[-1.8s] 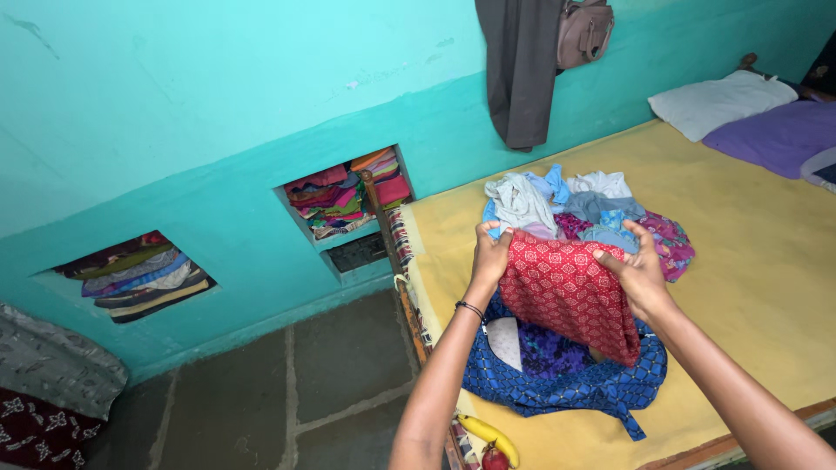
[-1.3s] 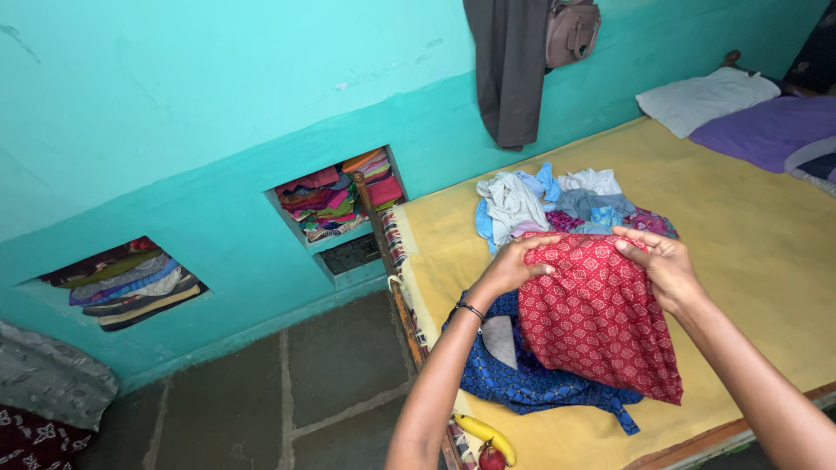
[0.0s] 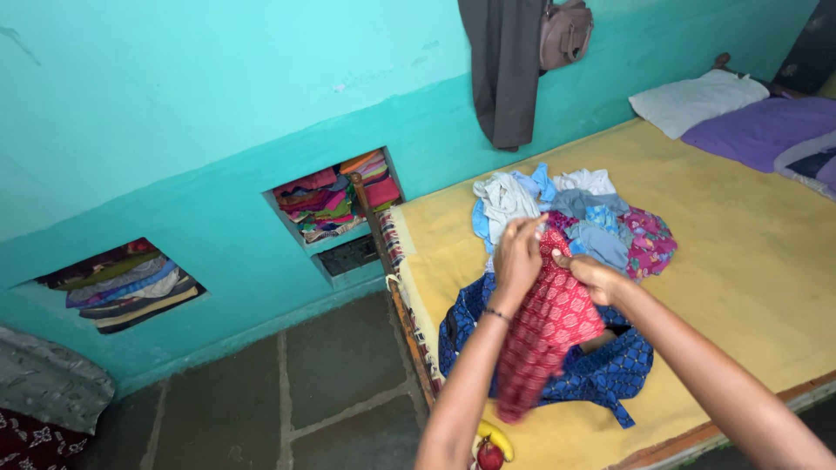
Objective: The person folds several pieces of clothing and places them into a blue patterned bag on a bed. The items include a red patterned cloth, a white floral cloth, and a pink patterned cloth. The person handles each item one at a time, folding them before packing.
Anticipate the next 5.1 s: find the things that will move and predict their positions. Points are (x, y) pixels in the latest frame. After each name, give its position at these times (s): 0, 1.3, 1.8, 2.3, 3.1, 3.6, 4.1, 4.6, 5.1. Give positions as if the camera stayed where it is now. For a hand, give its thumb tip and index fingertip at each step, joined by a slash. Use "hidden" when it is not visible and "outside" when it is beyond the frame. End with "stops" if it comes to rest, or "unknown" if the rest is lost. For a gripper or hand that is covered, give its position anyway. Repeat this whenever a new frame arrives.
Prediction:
red patterned cloth: (546, 320) (536, 282) (562, 281) (573, 282) (552, 279) (545, 292) (546, 311) (532, 322) (519, 340)
blue patterned duffel bag: (555, 359) (555, 359) (555, 359) (555, 359) (555, 359) (555, 359) (552, 343) (558, 343) (559, 332)
left hand: (538, 234)/(546, 218) (544, 276)/(567, 266) (538, 274)/(560, 264) (548, 266)/(569, 254) (518, 259)/(520, 249) (526, 297)/(510, 274) (483, 353)/(488, 342) (485, 356)/(479, 357) (480, 325)/(481, 319)
right hand: (554, 254)/(547, 270) (542, 233)/(527, 241) (583, 239)/(606, 224) (529, 260)/(542, 227) (567, 269)/(560, 262) (566, 284)/(557, 280) (557, 318)/(556, 309) (545, 331)/(539, 327) (529, 346)/(523, 350)

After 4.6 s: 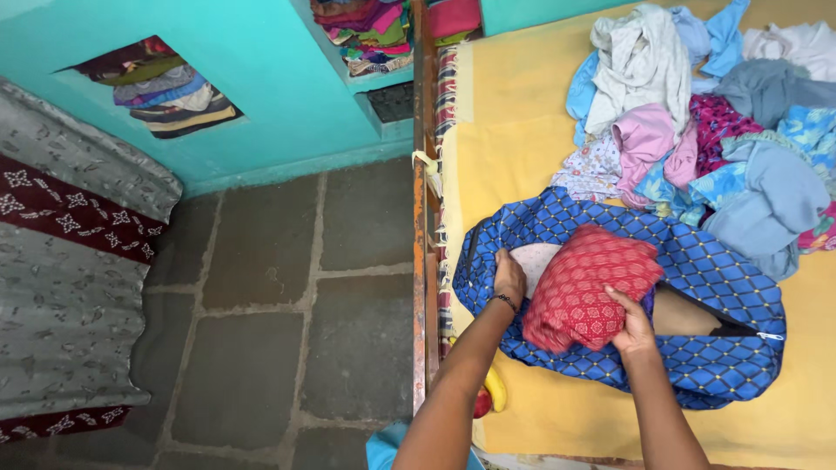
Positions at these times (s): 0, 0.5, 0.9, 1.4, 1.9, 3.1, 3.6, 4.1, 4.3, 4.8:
red patterned cloth: (588, 287) (560, 299) (534, 290) (520, 290) (508, 294) (534, 245) (524, 269) stops
blue patterned duffel bag: (619, 307) (628, 304) (621, 303) (620, 306) (608, 306) (615, 306) (614, 307) (619, 307) (613, 311) (601, 312)
left hand: (517, 282)/(510, 279) (522, 247)/(527, 239) (493, 275)/(500, 253) (492, 303)/(491, 291) (479, 310)/(478, 306) (500, 248)/(512, 199) (483, 235)/(487, 231) (484, 243)/(488, 228) (496, 252)/(499, 244) (507, 251)/(525, 243)
right hand: (607, 287)/(602, 277) (577, 294)/(567, 294) (540, 273)/(533, 265) (535, 270)/(547, 257) (497, 297)/(513, 276) (531, 256)/(534, 244) (611, 282)/(642, 306) (711, 305)/(749, 316) (679, 314)/(710, 303) (625, 284)/(642, 267)

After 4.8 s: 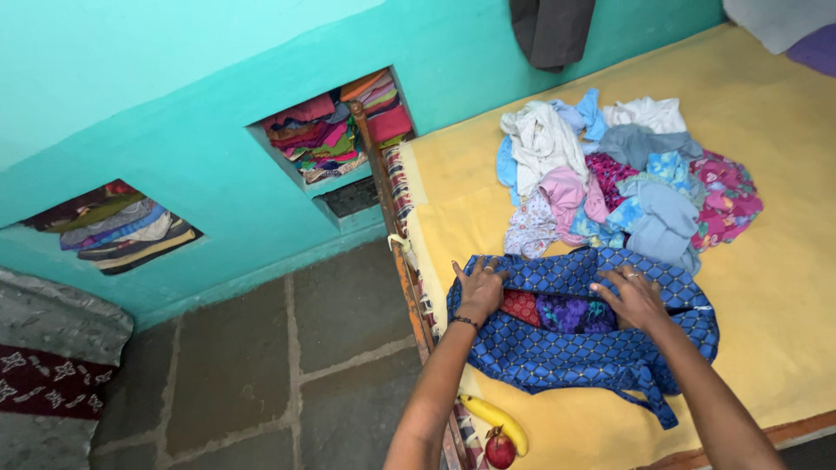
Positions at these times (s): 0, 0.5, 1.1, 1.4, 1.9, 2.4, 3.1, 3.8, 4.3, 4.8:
white floral top: (530, 226) (530, 226) (530, 226) (530, 226) (531, 216) (530, 178) (570, 187) (637, 132) (606, 241) (601, 284)
left hand: (494, 286)/(507, 277) (508, 270)/(515, 248) (513, 257)/(510, 235) (500, 253)/(506, 234) (498, 253)/(499, 238) (523, 226)/(496, 191) (484, 144)/(491, 140) (596, 291)/(590, 269) (538, 122)/(583, 116) (668, 181)/(648, 143)
right hand: (594, 288)/(602, 273) (587, 257)/(595, 240) (552, 244)/(552, 218) (538, 253)/(536, 244) (523, 231)/(527, 213) (550, 162)/(548, 154) (621, 87)/(620, 84) outside (629, 245)/(616, 130) (625, 138)/(619, 145)

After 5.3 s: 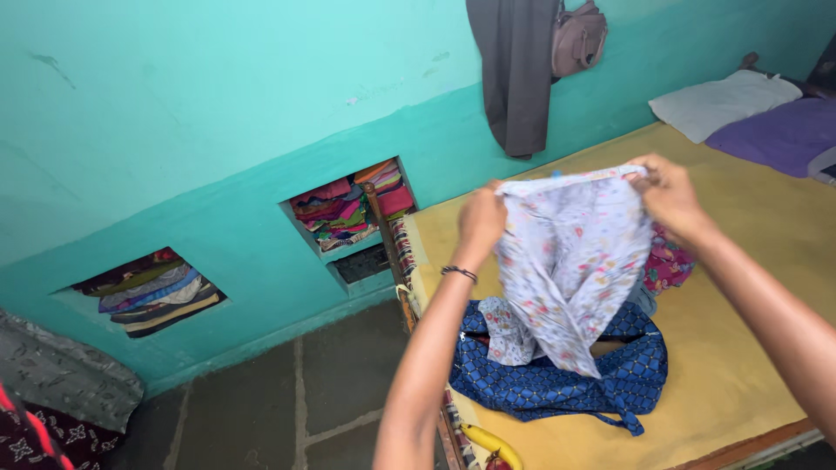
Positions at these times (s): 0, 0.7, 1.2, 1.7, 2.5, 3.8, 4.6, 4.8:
white floral top: (571, 258) (583, 257) (540, 293) (537, 293) (560, 265) (602, 258) (605, 231) (613, 188)
left hand: (502, 198)/(505, 184) (498, 191)/(509, 192) (542, 197)/(543, 199) (544, 195)/(552, 193) (547, 263)/(513, 245) (541, 290)/(544, 264) (460, 180)/(472, 166) (458, 155)/(462, 138)
right hand: (623, 171)/(618, 167) (643, 172)/(644, 188) (558, 208)/(554, 209) (556, 206)/(557, 191) (569, 171)/(565, 158) (654, 144)/(636, 146) (688, 156)/(667, 148) (718, 94)/(690, 88)

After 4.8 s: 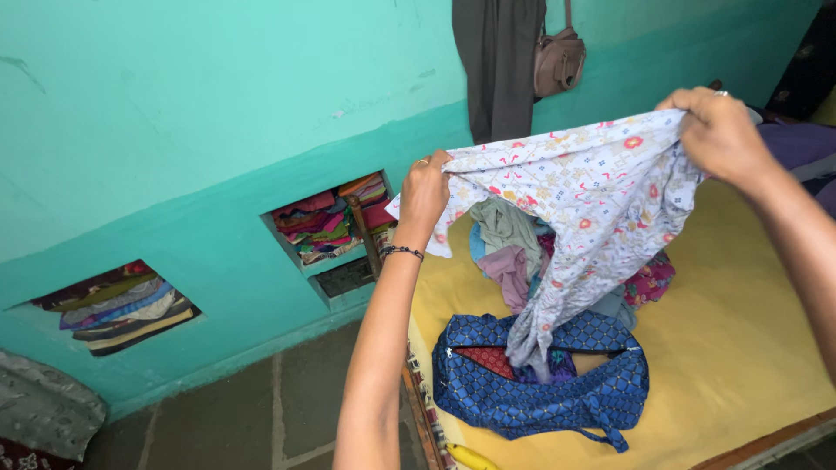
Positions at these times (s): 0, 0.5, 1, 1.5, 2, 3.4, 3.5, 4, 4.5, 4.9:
white floral top: (594, 209) (607, 262) (558, 250) (584, 271) (568, 242) (573, 283) (570, 296) (549, 304) (517, 263) (541, 302)
left hand: (443, 175)/(448, 158) (452, 219)/(446, 225) (516, 259)/(538, 254) (538, 262)/(524, 255) (538, 241)/(524, 212) (539, 299)/(556, 289) (538, 291)/(553, 280) (539, 261)/(554, 257) (516, 238)/(532, 231) (544, 265)/(554, 256)
right hand: (691, 122)/(664, 116) (622, 195)/(627, 204) (573, 177)/(575, 189) (590, 186)/(617, 192) (628, 171)/(603, 162) (554, 177)/(554, 157) (560, 193)/(556, 163) (528, 282)/(520, 244) (519, 260)/(522, 228) (515, 227)/(525, 197)

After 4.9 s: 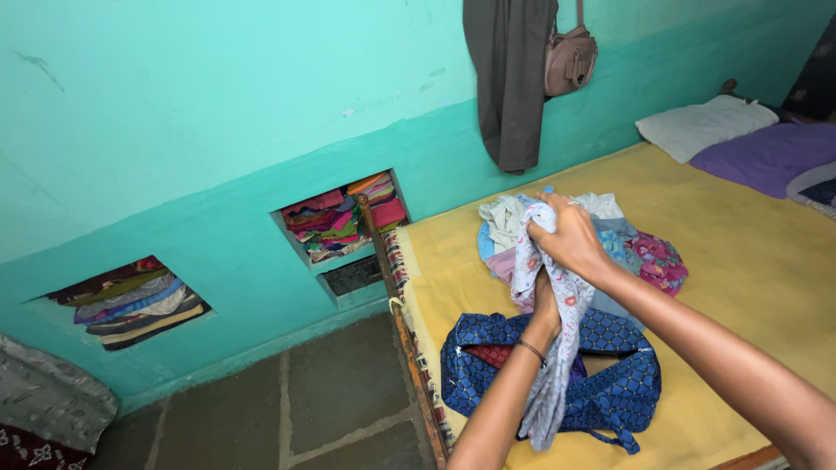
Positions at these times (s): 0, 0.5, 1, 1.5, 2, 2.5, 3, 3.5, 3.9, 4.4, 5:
white floral top: (555, 300) (582, 296) (566, 291) (569, 294) (567, 301) (573, 330) (574, 291) (523, 257) (481, 278) (517, 286) (536, 291)
left hand: (557, 263)/(568, 254) (542, 256)/(566, 255) (548, 259)/(563, 259) (548, 255)/(563, 255) (552, 262)/(561, 259) (531, 259)/(542, 251) (515, 251)/(516, 242) (505, 283)/(522, 267) (508, 288)/(522, 274) (510, 287)/(522, 267) (513, 283)/(522, 263)
right hand: (531, 224)/(541, 194) (554, 222)/(557, 210) (590, 220)/(580, 207) (588, 218)/(598, 194) (550, 285)/(541, 239) (553, 267)/(562, 244) (561, 216)/(579, 235) (514, 203)/(503, 222) (464, 202)/(446, 218) (524, 230)/(511, 241) (580, 271)/(599, 259)

